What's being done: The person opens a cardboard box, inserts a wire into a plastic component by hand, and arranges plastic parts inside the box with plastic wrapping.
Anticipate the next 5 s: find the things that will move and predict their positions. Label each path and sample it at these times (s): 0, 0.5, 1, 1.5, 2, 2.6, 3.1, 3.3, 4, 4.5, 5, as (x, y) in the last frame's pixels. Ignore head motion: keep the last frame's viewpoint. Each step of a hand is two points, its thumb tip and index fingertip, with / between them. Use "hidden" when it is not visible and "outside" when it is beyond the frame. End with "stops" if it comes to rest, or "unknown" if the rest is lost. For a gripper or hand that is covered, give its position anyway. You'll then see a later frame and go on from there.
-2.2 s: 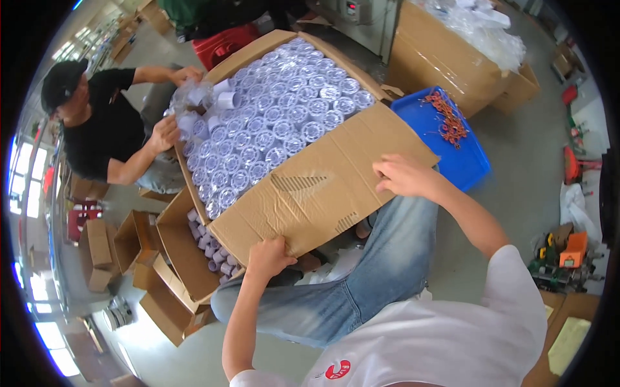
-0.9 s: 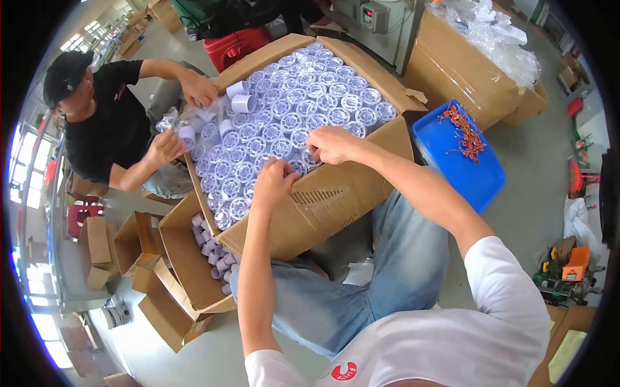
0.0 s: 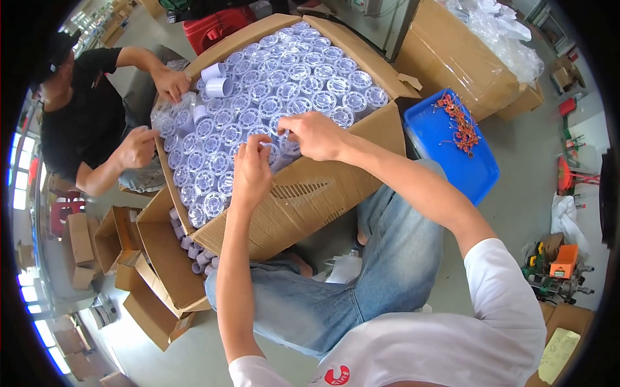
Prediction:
bunch of clear plastic bags: (290, 143) (285, 135) (298, 116) (382, 142) (379, 141) (346, 127) (332, 115) (332, 110) (355, 113) (387, 136) (392, 135)
bunch of clear plastic bags: hidden (270, 152) (280, 144) (280, 153) (280, 162) (266, 150) (251, 133) (253, 137) (238, 122) (235, 113) (238, 107)
white cylindrical plastic part: hidden (285, 131) (300, 128) (286, 149) stops
left hand: (266, 151)/(268, 144) (262, 141)/(267, 123) (265, 111)/(266, 96) (290, 119)/(284, 107) (283, 115)/(283, 108) (256, 90)/(257, 83) (244, 104)/(233, 97) (248, 135)/(235, 122) (226, 122)/(224, 121) (212, 96)/(212, 98) (212, 93)/(212, 95)
right hand: (292, 134)/(285, 131) (290, 116)/(279, 112) (287, 80)/(278, 74) (323, 120)/(316, 112) (325, 118)/(322, 113) (298, 73)/(286, 65) (308, 58)/(299, 52) (308, 52)/(300, 47) (317, 46)/(315, 35) (349, 123)/(341, 111) (354, 124)/(353, 120)

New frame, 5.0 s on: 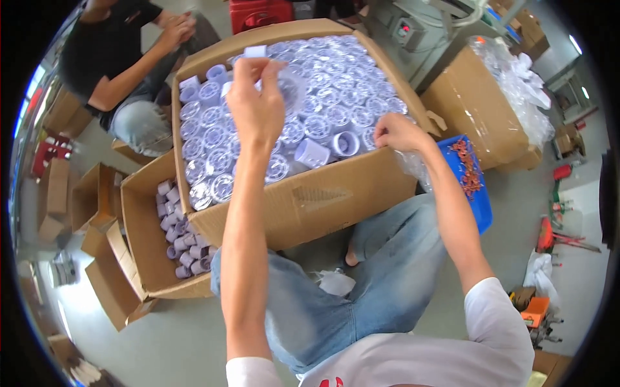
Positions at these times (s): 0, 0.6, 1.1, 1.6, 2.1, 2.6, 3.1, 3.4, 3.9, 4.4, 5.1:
bunch of clear plastic bags: (413, 164) (383, 136) (373, 144) (363, 150) (352, 124) (418, 133) (410, 150) (409, 147) (384, 139) (385, 139) (422, 154)
bunch of clear plastic bags: (290, 92) (281, 89) (245, 141) (260, 193) (277, 164) (275, 162) (268, 163) (219, 145) (231, 224) (224, 224) (230, 208)
white cylindrical plastic part: hidden hidden (331, 109) (318, 116) (329, 109) (333, 105) stops
left hand: (269, 67)/(266, 70) (272, 56)/(266, 60) (242, 96)/(239, 95) (276, 176)/(268, 173) (267, 147)/(265, 142) (263, 132)/(270, 117) (267, 116)/(262, 104) (199, 117)/(190, 99) (248, 183)/(241, 174) (243, 178)/(242, 175) (233, 150)/(232, 143)
right hand: (380, 145)/(379, 142) (363, 81)/(360, 74) (342, 80)/(335, 71) (331, 103)/(330, 82) (336, 74)/(333, 66) (411, 92)/(407, 81) (389, 132)/(391, 126) (396, 108)/(396, 101) (366, 81)/(358, 72) (377, 76)/(371, 66) (400, 134)/(403, 125)

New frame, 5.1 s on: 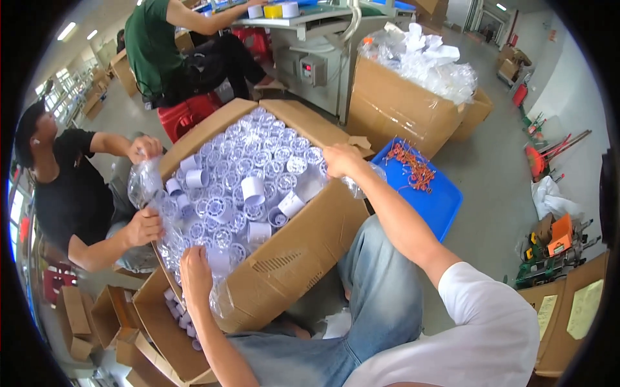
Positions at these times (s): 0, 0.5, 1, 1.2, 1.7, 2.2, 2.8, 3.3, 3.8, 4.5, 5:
bunch of clear plastic bags: (360, 181) (360, 183) (349, 186) (343, 187) (334, 141) (339, 169) (338, 162) (332, 164) (348, 149) (327, 159) (340, 142)
bunch of clear plastic bags: (219, 293) (216, 284) (224, 284) (220, 287) (219, 287) (217, 294) (222, 277) (226, 286) (217, 258) (184, 297) (209, 319)
left hand: (203, 250)/(201, 245) (216, 240)/(202, 255) (215, 236)/(203, 254) (214, 235)/(203, 253) (214, 235)/(202, 246) (219, 267)/(208, 257) (198, 242)/(195, 239) (222, 246)/(217, 241) (194, 229)/(193, 230) (155, 269)/(153, 276) (209, 280)/(202, 276)
right hand: (333, 174)/(333, 165) (339, 162)/(334, 162) (328, 155)/(316, 147) (318, 150)/(307, 142) (337, 114)/(333, 106) (326, 154)/(325, 153) (327, 139)/(323, 132) (315, 139)/(314, 137) (340, 119)/(331, 115) (316, 128)/(318, 124) (315, 113)/(321, 112)

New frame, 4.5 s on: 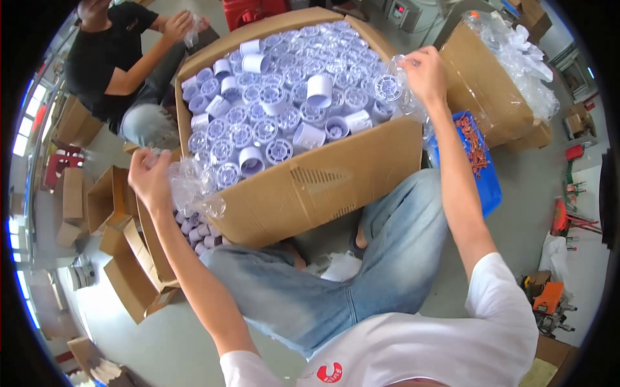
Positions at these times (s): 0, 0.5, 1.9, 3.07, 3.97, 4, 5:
bunch of clear plastic bags: (405, 95) (420, 85) (400, 96) (408, 96) (408, 108) (407, 105) (406, 98)
bunch of clear plastic bags: (196, 189) (214, 220) (221, 206) (230, 190) (209, 214) stops
left hand: (172, 150)/(168, 158) (229, 177)/(222, 170) (223, 150)/(215, 148) (209, 132)/(203, 123) (201, 179)/(195, 171) (207, 183)/(201, 175) (206, 185)/(202, 183)
right hand: (406, 61)/(408, 58) (408, 47)/(412, 50) (400, 51)/(392, 38) (396, 52)/(394, 39) (386, 80)/(382, 71) (387, 71)/(383, 60) (404, 61)/(396, 47)

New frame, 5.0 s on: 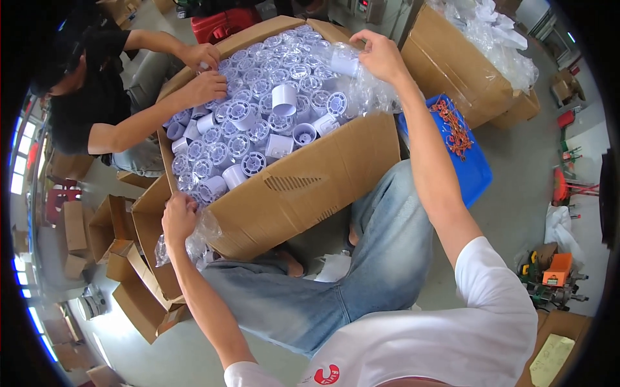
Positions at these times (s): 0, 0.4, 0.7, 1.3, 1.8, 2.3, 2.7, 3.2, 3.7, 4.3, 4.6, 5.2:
bunch of clear plastic bags: (371, 92) (368, 94) (379, 113) (378, 100) (377, 105) (373, 113) (372, 108) (357, 86) (335, 90) (371, 117) stops
bunch of clear plastic bags: (197, 235) (190, 222) (192, 218) (194, 202) (205, 213) (203, 205) (202, 215) (201, 214) (196, 203) (149, 193) (169, 193) (193, 224)
left hand: (192, 204)/(189, 203) (170, 191)/(170, 187) (169, 186)/(166, 173) (166, 168)/(160, 163) (195, 187)/(180, 177) (177, 185)/(172, 188) (168, 180)/(166, 179) (182, 180)/(174, 177) (176, 176)/(166, 165) (123, 197)/(129, 195) (158, 196)/(160, 190) (197, 189)/(189, 181)
right hand: (363, 55)/(353, 43) (356, 59)/(351, 45) (352, 90)/(352, 66) (361, 65)/(359, 62) (357, 66)/(356, 67) (338, 80)/(332, 62) (338, 78)/(332, 68) (354, 39)/(357, 37) (337, 49)/(325, 35) (320, 105)/(316, 91) (326, 104)/(320, 93) (329, 96)/(322, 93)

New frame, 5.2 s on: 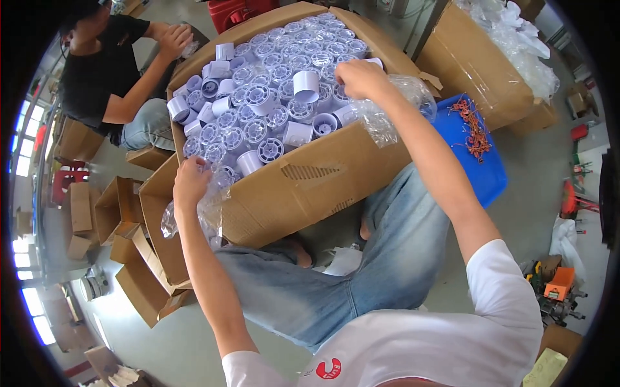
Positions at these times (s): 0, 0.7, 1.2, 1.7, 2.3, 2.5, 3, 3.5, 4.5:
bunch of clear plastic bags: (390, 111) (393, 112) (382, 94) (381, 94) (385, 105) (378, 90) (378, 104) (400, 121) (393, 96)
bunch of clear plastic bags: (203, 208) (201, 213) (201, 188) (206, 178) (199, 162) (201, 172) (202, 201) (204, 193) (212, 200)
left hand: (209, 172)/(202, 164) (197, 162)/(192, 163) (176, 146)/(171, 141) (180, 136)/(173, 131) (163, 145)/(155, 141) (165, 149)/(156, 140) (190, 154)/(184, 146) (224, 153)/(215, 149) (217, 147)/(213, 147)
right hand: (352, 86)/(345, 82) (352, 95)/(351, 92) (357, 52)/(351, 39) (360, 52)/(354, 41) (364, 82)/(364, 76) (373, 48)/(376, 47) (359, 65)/(355, 60) (370, 90)/(361, 69) (380, 49)/(377, 46)

